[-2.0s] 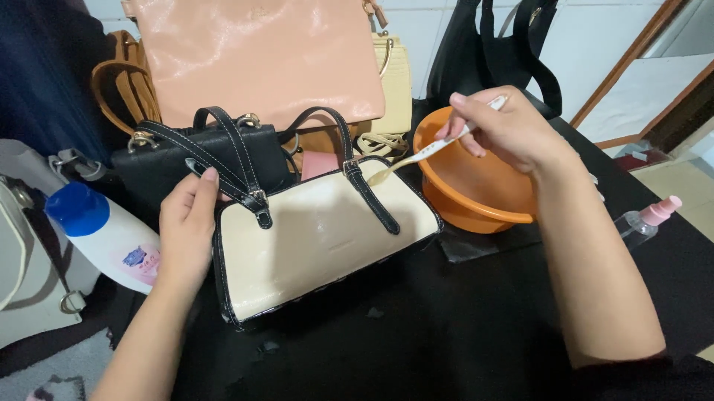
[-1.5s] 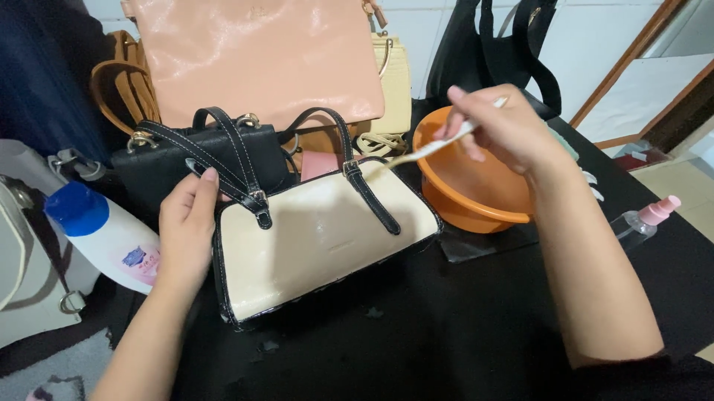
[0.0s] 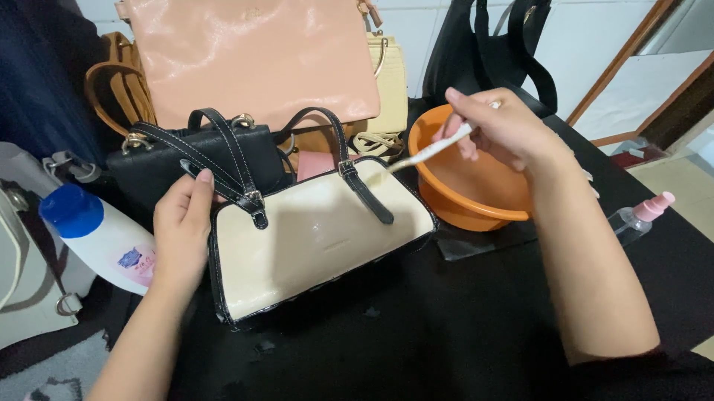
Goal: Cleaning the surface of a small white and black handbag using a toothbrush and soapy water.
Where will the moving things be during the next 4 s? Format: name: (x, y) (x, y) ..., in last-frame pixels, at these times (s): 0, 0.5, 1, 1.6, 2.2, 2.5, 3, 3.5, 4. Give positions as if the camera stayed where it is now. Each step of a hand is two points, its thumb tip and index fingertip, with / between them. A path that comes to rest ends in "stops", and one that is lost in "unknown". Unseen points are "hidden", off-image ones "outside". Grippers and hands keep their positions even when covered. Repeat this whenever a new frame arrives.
white and beige toothbrush: (442, 144) (435, 154) (441, 162) (441, 160) (444, 139) (436, 138) (444, 142) (450, 155) (443, 140)
right hand: (450, 91)/(444, 136) (448, 96)/(443, 141) (449, 98)/(449, 143) (451, 99)/(451, 144) (453, 83)/(448, 138) (450, 84)/(448, 132) (451, 85)/(451, 137) (455, 86)/(456, 135) (459, 81)/(449, 121)

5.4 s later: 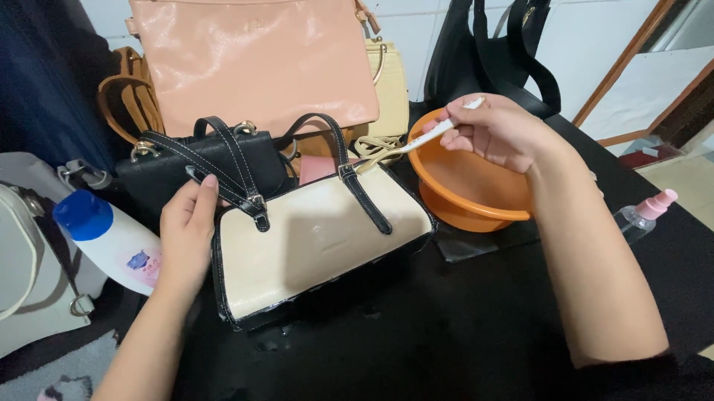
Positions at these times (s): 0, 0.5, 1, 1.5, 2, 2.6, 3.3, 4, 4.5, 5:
white and beige toothbrush: (424, 138) (434, 145) (427, 137) (449, 158) (442, 140) (440, 146) (431, 139) (434, 142) (447, 164) (427, 135)
right hand: (449, 103)/(437, 115) (449, 101)/(440, 118) (453, 97)/(451, 114) (452, 88)/(462, 130) (449, 83)/(444, 123) (453, 84)/(453, 124) (451, 93)/(440, 125) (461, 76)/(451, 130) (465, 73)/(485, 135) (439, 101)/(435, 111)

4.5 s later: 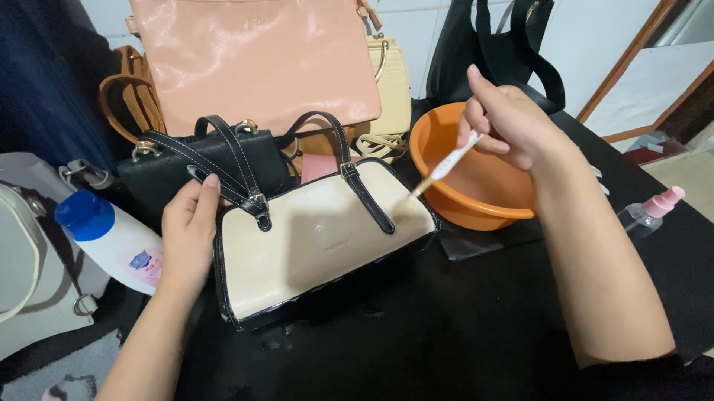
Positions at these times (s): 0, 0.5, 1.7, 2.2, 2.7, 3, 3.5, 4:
white and beige toothbrush: (450, 162) (429, 132) (430, 129) (430, 133) (441, 153) (444, 144) (447, 154) (437, 143)
right hand: (468, 69)/(488, 131) (442, 97)/(437, 107) (454, 80)/(436, 119) (438, 102)/(423, 125) (450, 86)/(453, 141) (449, 84)/(454, 135) (453, 81)/(455, 134) (442, 91)/(442, 128)

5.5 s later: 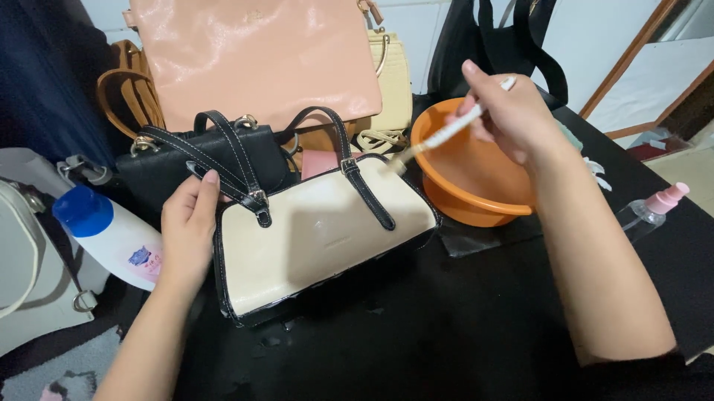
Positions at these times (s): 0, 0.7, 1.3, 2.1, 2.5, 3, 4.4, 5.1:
white and beige toothbrush: (451, 128) (450, 136) (447, 144) (446, 139) (442, 129) stops
right hand: (464, 66)/(461, 113) (460, 69)/(455, 118) (450, 80)/(453, 122) (458, 71)/(449, 126) (468, 64)/(452, 112) (475, 55)/(459, 119) (453, 73)/(449, 115) (449, 80)/(447, 120)

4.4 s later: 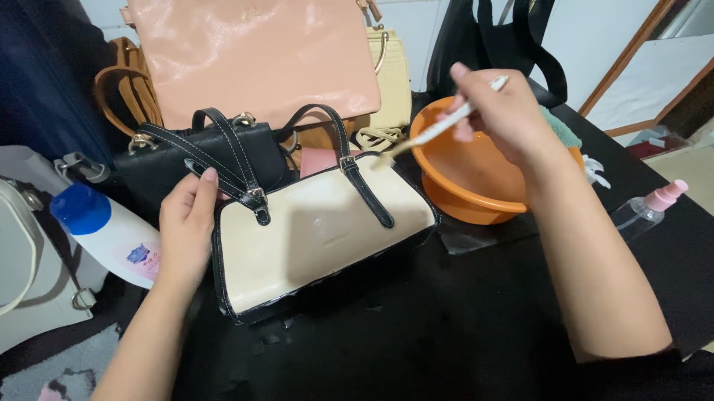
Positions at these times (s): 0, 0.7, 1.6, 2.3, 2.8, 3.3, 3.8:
white and beige toothbrush: (441, 126) (444, 130) (438, 127) (441, 128) (474, 94) (514, 105) (504, 120)
right hand: (452, 70)/(448, 112) (449, 77)/(447, 117) (456, 68)/(442, 112) (464, 62)/(455, 116) (494, 41)/(486, 82) (515, 63)/(513, 90) (501, 92)/(497, 110)

